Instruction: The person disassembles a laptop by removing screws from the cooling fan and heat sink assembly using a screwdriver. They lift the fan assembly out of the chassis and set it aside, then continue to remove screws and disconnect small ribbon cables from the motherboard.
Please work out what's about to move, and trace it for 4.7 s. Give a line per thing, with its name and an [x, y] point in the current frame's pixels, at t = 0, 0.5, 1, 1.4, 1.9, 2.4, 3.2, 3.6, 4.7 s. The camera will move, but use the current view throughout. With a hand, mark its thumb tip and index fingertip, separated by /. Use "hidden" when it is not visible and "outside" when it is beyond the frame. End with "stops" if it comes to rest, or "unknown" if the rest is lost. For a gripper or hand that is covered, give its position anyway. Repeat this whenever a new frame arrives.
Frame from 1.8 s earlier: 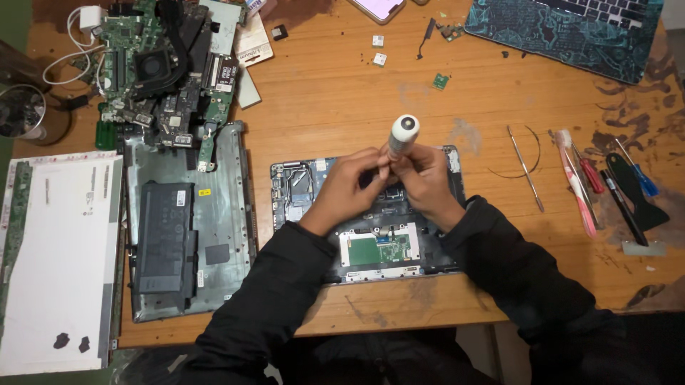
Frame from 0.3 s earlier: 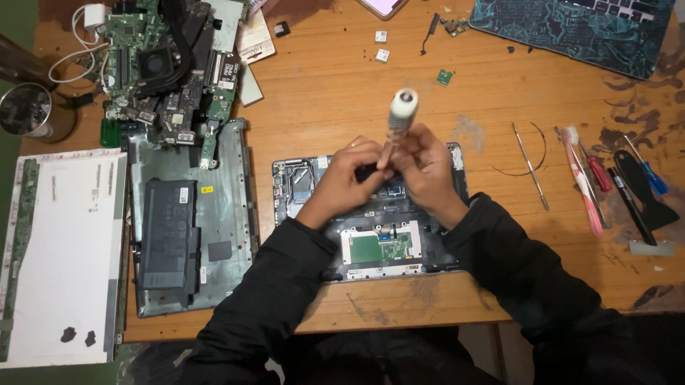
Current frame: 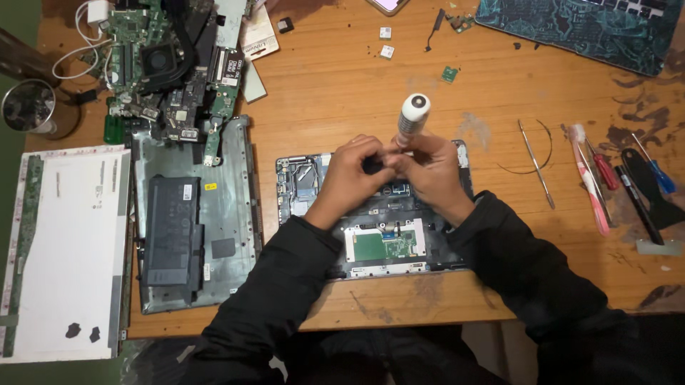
screwdriver with stars-and-stripes handle: [407, 130] [362, 101] [353, 109] [346, 111] [341, 132] [335, 121] [341, 121] [344, 121] [337, 114]
left hand: [395, 171]/[385, 159] [356, 157]/[353, 145] [347, 158]/[343, 146] [349, 158]/[347, 149] [350, 161]/[348, 149] [347, 160]/[344, 143] [347, 157]/[340, 145] stops
right hand: [393, 156]/[391, 142] [362, 129]/[353, 123] [351, 130]/[345, 128] [345, 137]/[338, 121] [352, 138]/[339, 134] [340, 146]/[335, 137] [342, 147]/[339, 133] [341, 148]/[339, 133] [345, 142]/[338, 128]

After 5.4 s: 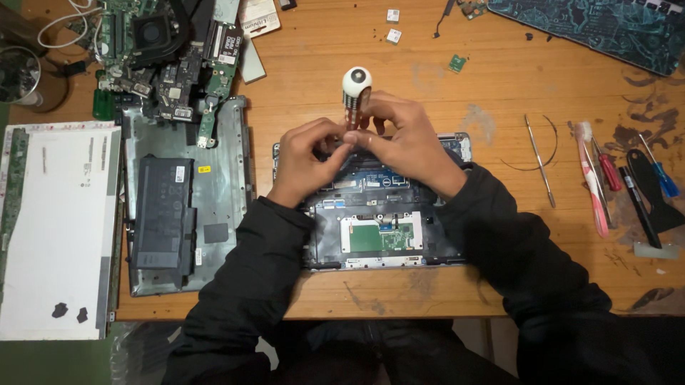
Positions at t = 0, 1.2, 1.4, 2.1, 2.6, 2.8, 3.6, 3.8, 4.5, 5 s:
screwdriver with stars-and-stripes handle: [355, 112] [354, 112] [354, 118] [355, 126] [340, 133] [340, 123] [343, 128] [342, 117] [346, 124] [407, 79]
left hand: [351, 143]/[345, 135] [346, 157]/[352, 153] [349, 160]/[351, 151] [352, 165]/[350, 156] [355, 164]/[337, 159] [351, 163]/[334, 158] [351, 164]/[345, 152] [354, 162]/[346, 151] [354, 165]/[348, 150] [363, 174]/[360, 143]
right hand: [351, 135]/[352, 122] [360, 137]/[346, 129] [358, 143]/[344, 131] [358, 144]/[349, 136] [347, 161]/[344, 152] [349, 155]/[344, 142] [346, 159]/[345, 141] [348, 153]/[346, 136] [349, 153]/[347, 139] [385, 110]/[378, 101]

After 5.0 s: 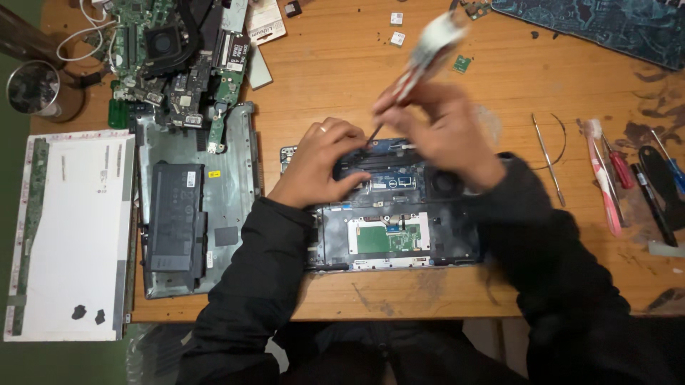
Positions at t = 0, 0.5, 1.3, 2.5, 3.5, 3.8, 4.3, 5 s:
screwdriver with stars-and-stripes handle: [407, 86] [556, 90] [500, 108] [494, 109] stops
cooling fan and heat sink assembly: [412, 160] [412, 160] [413, 162] [413, 159] [412, 161] [415, 161] [424, 164] [421, 176]
left hand: [367, 179]/[364, 148] [372, 179]/[370, 153] [371, 176]/[369, 151] [371, 174]/[366, 152] [371, 173]/[365, 153] [370, 169]/[365, 152] [352, 146]/[365, 153] [354, 192]/[367, 161]
right hand: [387, 116]/[380, 108] [516, 105]/[509, 109] [506, 127]/[513, 129] [506, 142]/[515, 120] [475, 222]/[457, 159] [479, 199]/[461, 161] [509, 139]/[497, 134] [502, 121]/[486, 128]

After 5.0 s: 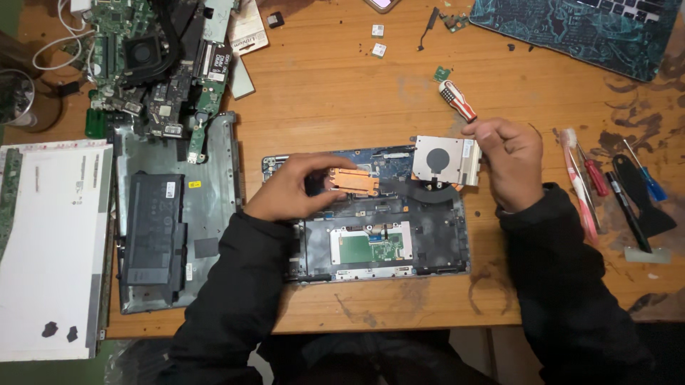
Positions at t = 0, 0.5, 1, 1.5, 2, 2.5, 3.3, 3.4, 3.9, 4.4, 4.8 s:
cooling fan and heat sink assembly: [407, 182] [401, 194] [399, 195] [401, 194] [395, 186] [388, 152] [386, 153] [385, 152] [388, 155] stops
left hand: [340, 199]/[352, 168] [336, 211]/[342, 184] [337, 212]/[342, 187] [334, 211]/[340, 185] [328, 195]/[337, 174] [332, 186]/[326, 156] [327, 173]/[323, 148] [328, 173]/[324, 149] [332, 177]/[328, 153] stops
right hand: [483, 128]/[468, 135] [479, 142]/[462, 149] [477, 146]/[464, 149] [476, 147]/[463, 149] [462, 157]/[458, 145] [455, 160]/[454, 145] [434, 164]/[441, 139] [433, 163]/[440, 138] [431, 162]/[449, 142] [422, 188]/[438, 143] [432, 166]/[444, 146]

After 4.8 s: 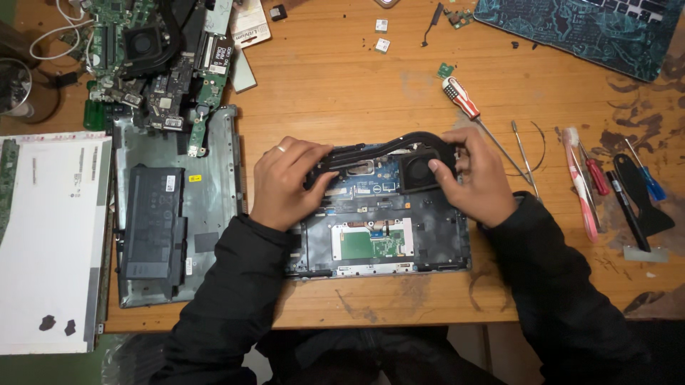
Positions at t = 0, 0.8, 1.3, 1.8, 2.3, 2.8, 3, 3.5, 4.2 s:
right hand: [433, 162]/[446, 141] [428, 178]/[438, 147] [431, 173]/[441, 149] [427, 182]/[443, 148] [419, 191]/[439, 146] [425, 170]/[441, 142] [415, 202]/[435, 146] [420, 189]/[438, 148] [424, 170]/[435, 146]

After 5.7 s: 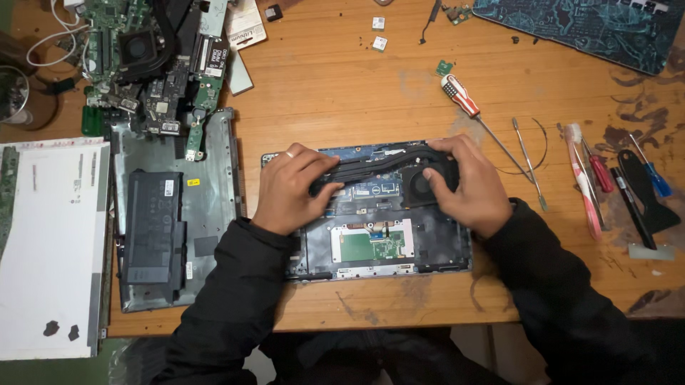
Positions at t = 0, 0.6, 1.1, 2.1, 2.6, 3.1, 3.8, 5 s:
cooling fan and heat sink assembly: [394, 163] [395, 163] [394, 163] [391, 164] [393, 164] [390, 166] [168, 211] [151, 205]
left hand: [338, 185]/[334, 161] [338, 186]/[336, 161] [339, 187]/[335, 162] [335, 184]/[333, 160] [339, 190]/[335, 161] [347, 191]/[338, 165] [152, 261]/[129, 264] [157, 264]/[131, 255]
right hand: [426, 173]/[433, 144] [421, 182]/[435, 146] [416, 199]/[433, 148] [415, 199]/[429, 146] [418, 185]/[429, 144] [422, 177]/[426, 148] [439, 173]/[423, 151] [438, 159]/[433, 154]

